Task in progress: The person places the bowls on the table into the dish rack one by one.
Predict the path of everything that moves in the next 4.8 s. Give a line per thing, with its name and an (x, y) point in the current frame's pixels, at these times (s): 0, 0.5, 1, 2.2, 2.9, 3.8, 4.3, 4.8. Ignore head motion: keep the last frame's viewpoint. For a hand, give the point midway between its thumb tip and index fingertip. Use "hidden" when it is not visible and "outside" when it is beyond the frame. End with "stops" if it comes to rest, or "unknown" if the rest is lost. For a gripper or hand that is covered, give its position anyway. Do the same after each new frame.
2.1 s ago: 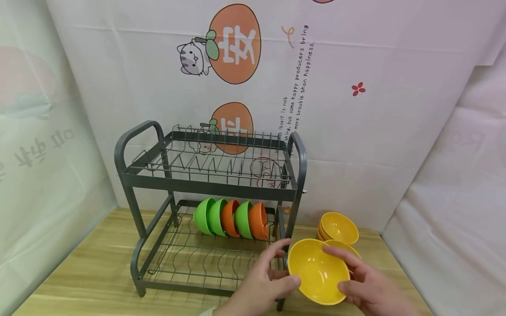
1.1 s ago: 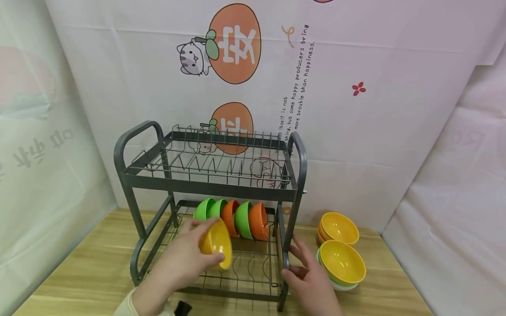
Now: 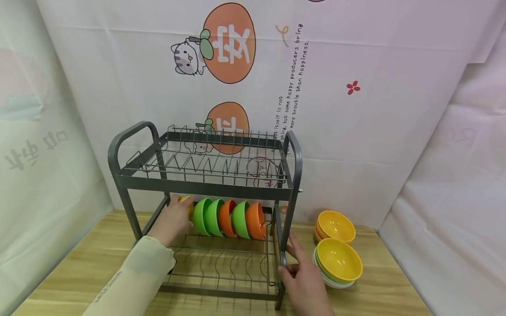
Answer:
left hand: (197, 209) (202, 211) (201, 211) (202, 209) (284, 246) (289, 257) stops
right hand: (288, 249) (287, 249) (288, 248) (288, 248) (289, 249) (317, 243) (356, 244) (351, 257)

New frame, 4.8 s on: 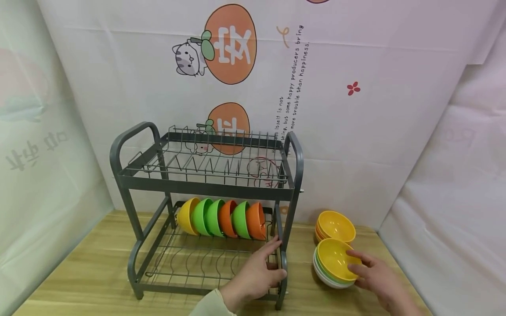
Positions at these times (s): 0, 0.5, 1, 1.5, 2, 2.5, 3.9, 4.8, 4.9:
yellow plastic bowl: (338, 260) (338, 259) (341, 257) (335, 253) (311, 263) (292, 272) (176, 212) (183, 202) (183, 202)
left hand: (291, 256) (290, 256) (290, 256) (290, 256) (288, 252) (286, 261) (194, 220) (192, 207) (192, 207)
right hand: (351, 257) (353, 262) (360, 254) (352, 252) (327, 258) (311, 264) (289, 247) stops

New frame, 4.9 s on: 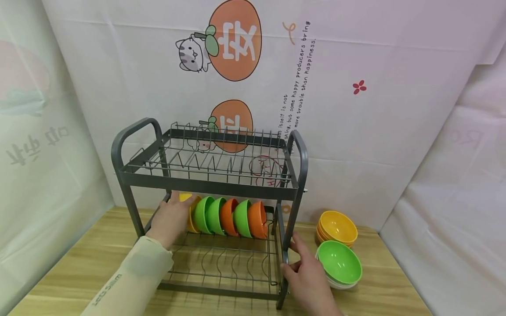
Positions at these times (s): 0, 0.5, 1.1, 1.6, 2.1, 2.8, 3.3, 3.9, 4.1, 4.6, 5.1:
yellow plastic bowl: (184, 200) (184, 211) hidden hidden (173, 213) stops
left hand: (194, 205) (194, 209) (185, 205) (186, 206) (256, 235) (293, 254) stops
right hand: (290, 247) (290, 247) (291, 247) (290, 246) (291, 247) (296, 251) (314, 245) (352, 257) (351, 261) (355, 264) (360, 258)

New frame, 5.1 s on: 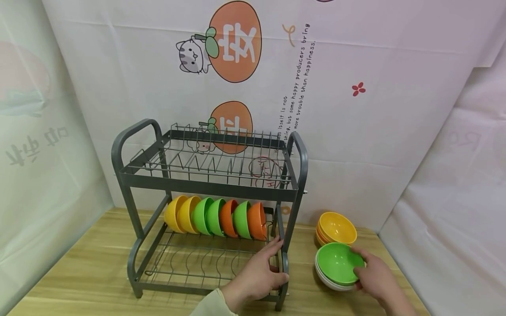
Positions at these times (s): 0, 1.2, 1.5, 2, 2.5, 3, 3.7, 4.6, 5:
green plastic bowl: (341, 263) (311, 274) (300, 280) (276, 283) (243, 258) (244, 255) (256, 252) stops
left hand: (293, 258) (286, 254) (276, 256) (265, 271) (243, 249) (254, 250) (273, 256) (273, 253) (269, 250)
right hand: (359, 260) (328, 267) (317, 270) (292, 274) (291, 256) stops

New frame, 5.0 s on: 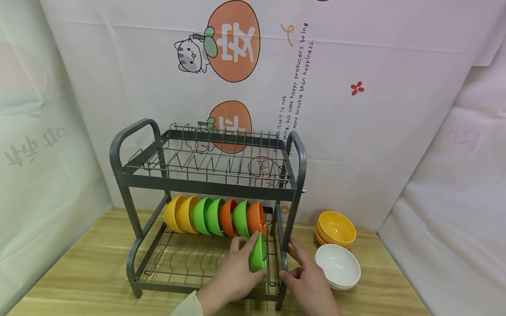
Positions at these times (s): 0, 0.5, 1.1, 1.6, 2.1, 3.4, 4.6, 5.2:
white plastic bowl: (338, 265) (338, 265) (338, 265) (338, 265) (336, 263) (312, 266) (222, 251) (237, 252)
left hand: (268, 249) (292, 247) (295, 258) (290, 257) (291, 257) (297, 263) (233, 247) (253, 253)
right hand: (289, 254) (292, 254) (336, 243) (352, 261) (353, 266) (325, 262) (290, 252) (290, 252)

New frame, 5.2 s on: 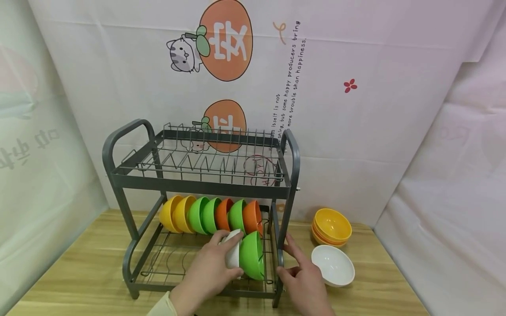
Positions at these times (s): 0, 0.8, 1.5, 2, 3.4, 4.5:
white plastic bowl: (334, 266) (334, 266) (334, 266) (338, 271) (310, 268) (204, 238)
left hand: (249, 251) (266, 232) (292, 239) (288, 239) (288, 245) (214, 233)
right hand: (286, 249) (286, 249) (350, 242) (346, 265) (316, 255) (285, 253)

